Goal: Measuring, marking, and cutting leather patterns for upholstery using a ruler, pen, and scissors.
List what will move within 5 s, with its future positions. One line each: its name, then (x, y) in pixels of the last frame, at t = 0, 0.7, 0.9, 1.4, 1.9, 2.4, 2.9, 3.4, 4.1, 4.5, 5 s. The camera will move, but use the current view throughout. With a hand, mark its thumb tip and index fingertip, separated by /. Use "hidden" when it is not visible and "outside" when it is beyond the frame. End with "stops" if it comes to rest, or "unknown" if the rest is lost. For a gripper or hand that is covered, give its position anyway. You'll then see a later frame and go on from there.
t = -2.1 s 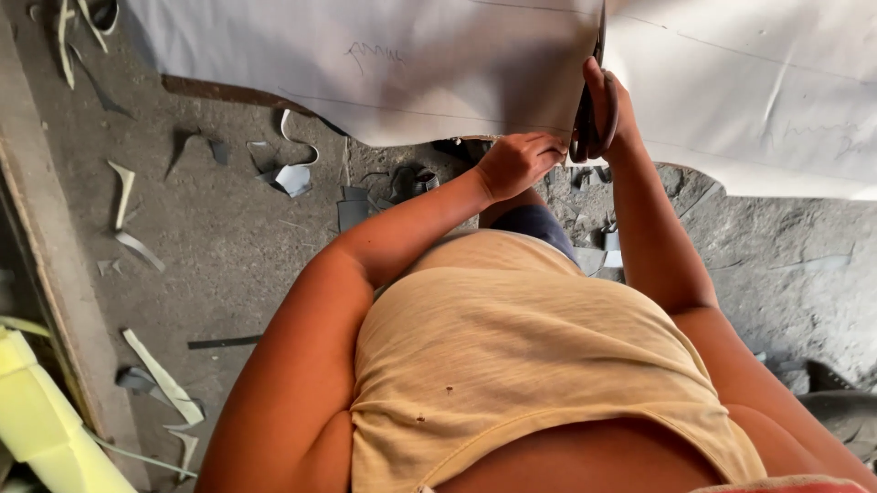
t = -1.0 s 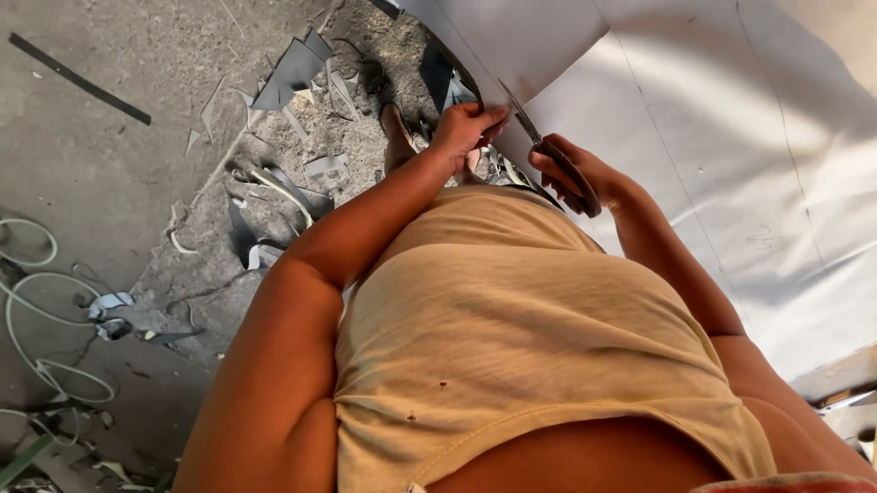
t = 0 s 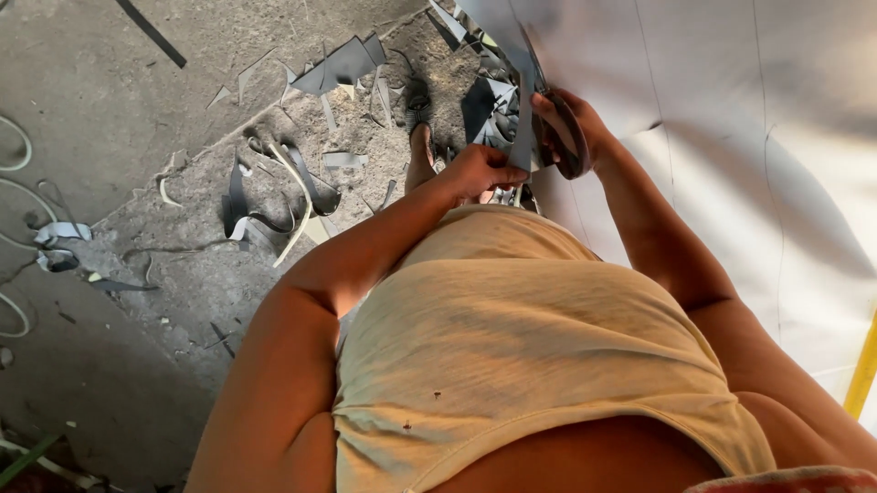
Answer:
brown-handled scissors: (552, 110) outside outside (580, 24) (670, 193) (682, 206) (684, 179) (684, 147) (655, 12) outside outside
large marked leather sheet: (713, 151) (713, 151) (713, 151) (713, 151) (713, 151) (713, 151) (801, 211) (794, 186) outside stops
narrow grey leather strip: (522, 123) (468, 67) (452, 68) (436, 169) (442, 145) stops
grey and black leather panel: hidden hidden hidden hidden hidden hidden hidden hidden (582, 22) outside outside
left hand: (529, 175)/(518, 175) (437, 200)/(436, 198) (419, 214)/(424, 204) (426, 138)/(419, 90) (618, 129)/(650, 99) (635, 116)/(656, 76) (634, 119)/(640, 119) (634, 123)/(638, 124) (604, 144)/(614, 133) (550, 143)/(559, 133) (374, 132)/(384, 125)
right hand: (529, 94)/(537, 113) outside outside outside/(550, 17) (690, 181)/(641, 196) (707, 191)/(645, 212) (691, 166)/(656, 183) (668, 141)/(665, 154) outside/(631, 16) outside outside

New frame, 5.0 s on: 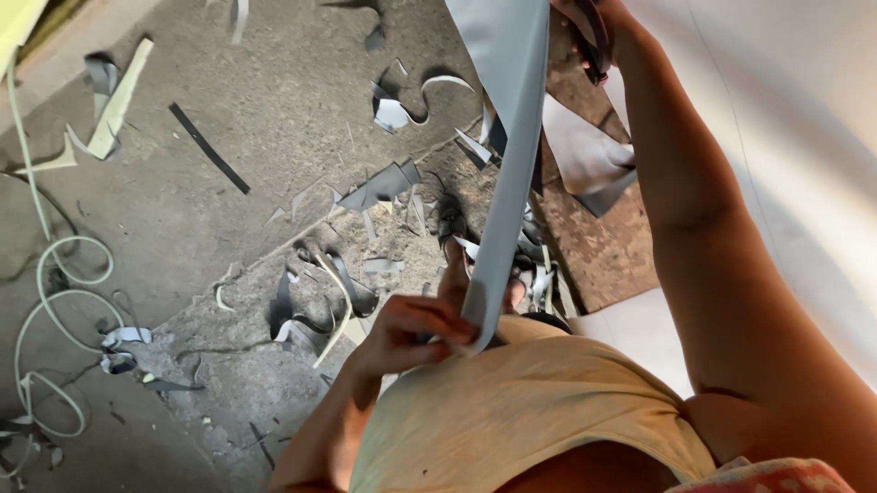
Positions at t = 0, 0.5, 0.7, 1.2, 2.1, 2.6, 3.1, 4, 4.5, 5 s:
brown-handled scissors: (586, 30) (604, 103) (611, 132) (680, 363) outside outside outside outside outside outside
large marked leather sheet: (774, 151) (774, 151) (774, 151) (774, 151) (774, 151) (774, 151) (781, 405) (803, 469) (783, 461) (789, 455)
grey and black leather panel: (507, 137) (428, 127) (553, 135) (673, 203) (560, 478) outside outside stops
left hand: (458, 350)/(464, 342) (248, 265)/(267, 270) (462, 132)/(459, 137) (654, 279)/(655, 270) (545, 458)/(547, 453) outside outside outside outside outside

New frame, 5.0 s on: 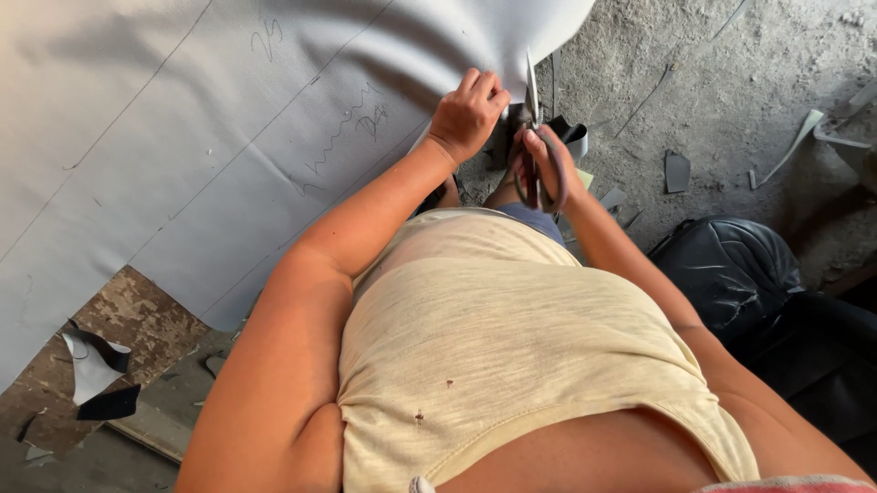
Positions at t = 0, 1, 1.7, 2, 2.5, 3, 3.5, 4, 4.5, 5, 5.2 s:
brown-handled scissors: (537, 140) (525, 68) (494, 12) (539, 16) (538, 26) (508, 53) (475, 93) (430, 140) (379, 193) (310, 253) (280, 273)
large marked leather sheet: (219, 137) (267, 134) (266, 147) (352, 139) outside outside outside outside stops
long grey leather strip: hidden hidden hidden hidden hidden hidden (444, 118) (427, 143) (415, 183) (409, 237) (413, 258)
left hand: (492, 90)/(493, 105) (498, 103)/(501, 105) (509, 111)/(504, 101) (487, 122)/(485, 151) (492, 69)/(487, 80) (492, 70)/(489, 80) (494, 93)/(485, 99) (508, 123)/(499, 123) (536, 179)/(526, 171) (572, 265)/(567, 256) (586, 300)/(579, 287)
right hand: (526, 131)/(518, 140) (502, 59)/(512, 80) outside/(497, 25) (511, 21)/(531, 31) (544, 50)/(542, 38) (502, 78)/(516, 64) (456, 130)/(472, 113) (418, 175)/(433, 151) (367, 233)/(383, 202) (296, 290)/(312, 261) (270, 311)/(286, 281)

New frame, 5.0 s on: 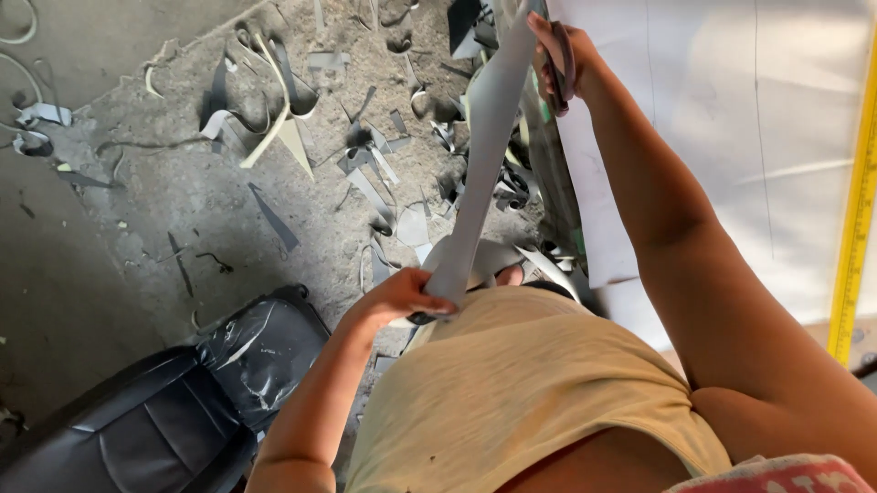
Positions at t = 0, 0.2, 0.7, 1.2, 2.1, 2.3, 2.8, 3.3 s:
brown-handled scissors: (555, 55) (545, 2) outside (696, 262) (709, 319) (705, 316) (698, 291) (693, 261)
large marked leather sheet: (733, 137) (733, 137) (733, 137) (733, 137) (694, 237) (698, 241) (717, 239) (744, 236)
long grey leather strip: (486, 151) (463, 144) (393, 166) (499, 200) (539, 224) stops
left hand: (452, 311)/(449, 304) (417, 316)/(418, 308) (335, 342)/(344, 335) (595, 246)/(600, 212) (657, 256)/(667, 242) (649, 259)/(659, 257) (651, 263)/(657, 262) (635, 264)/(644, 261)
right hand: (528, 15)/(541, 49) outside/(529, 1) outside (698, 251)/(667, 254) (731, 321)/(675, 320) (713, 308)/(678, 311) (685, 285)/(680, 291) (674, 249)/(675, 259)

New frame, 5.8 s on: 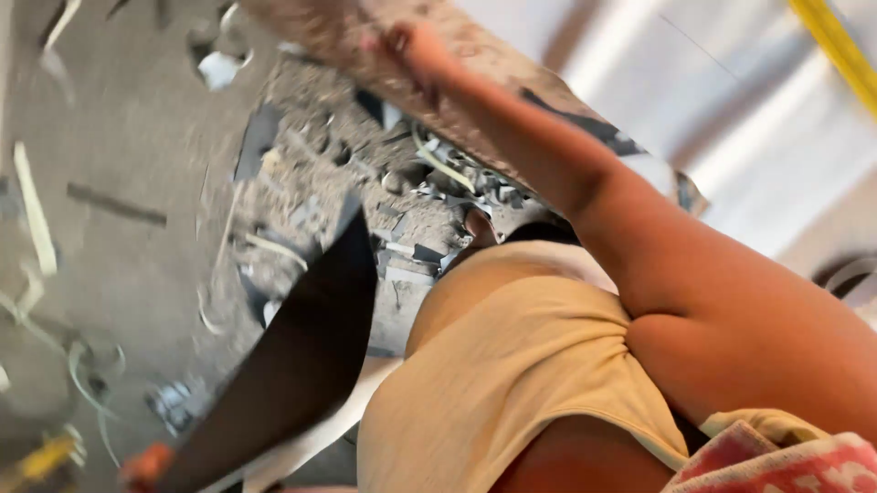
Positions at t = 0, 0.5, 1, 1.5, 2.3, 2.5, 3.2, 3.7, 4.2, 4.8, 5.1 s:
brown-handled scissors: (408, 55) (678, 252) (696, 260) (716, 246) (766, 204) (764, 196) (836, 194) (861, 173) (843, 149) (754, 88) (708, 55)
large marked leather sheet: (699, 96) (699, 96) (600, 11) (571, 21) (547, 13) (551, 16) (646, 85) (659, 105) (739, 86) outside outside
wide black and white leather panel: (288, 363) (576, 169) (584, 199) (584, 199) (584, 199) (584, 199) (584, 199) (584, 199) (584, 199) (584, 199) hidden
long grey and black leather panel: hidden hidden hidden hidden hidden hidden hidden hidden (663, 111) (662, 116) (636, 116)
left hand: outside (686, 193)/(666, 173) (680, 197)/(706, 188) (699, 183)/(695, 189) (708, 184)/(706, 191) (704, 183)/(711, 191) (751, 149)/(737, 138) (707, 151)/(714, 152) (719, 161)/(731, 154) (678, 200)/(700, 194) (653, 231)/(655, 217)
right hand: (371, 65)/(383, 70) (686, 227)/(662, 237) (710, 246)/(675, 255) (729, 224)/(690, 242) (784, 168)/(742, 207) (783, 163)/(756, 196) (830, 174)/(802, 202) (836, 167)/(833, 183) (804, 147)/(820, 157) (708, 82)/(727, 92) (661, 45)/(668, 55)

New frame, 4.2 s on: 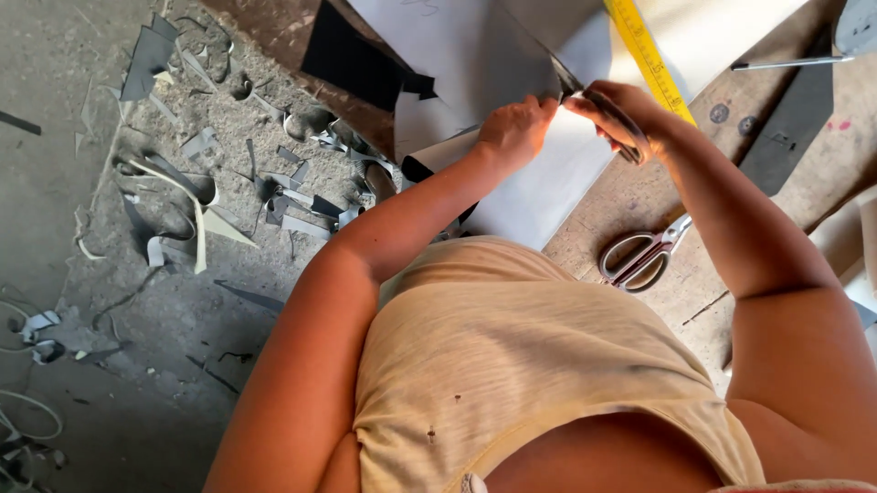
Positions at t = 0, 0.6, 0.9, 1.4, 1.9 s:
brown-handled scissors: (596, 110) (522, 34) outside outside outside
large marked leather sheet: (603, 68) outside stops
long grey and black leather panel: (480, 62) (451, 56) (390, 37) (250, 47) (84, 55)
left hand: (531, 122)/(541, 117) (472, 150)/(487, 144) (416, 167)/(421, 153) (228, 204)/(236, 202) outside/(22, 238)
right hand: (562, 101)/(583, 117) (478, 19)/(506, 37) outside outside outside

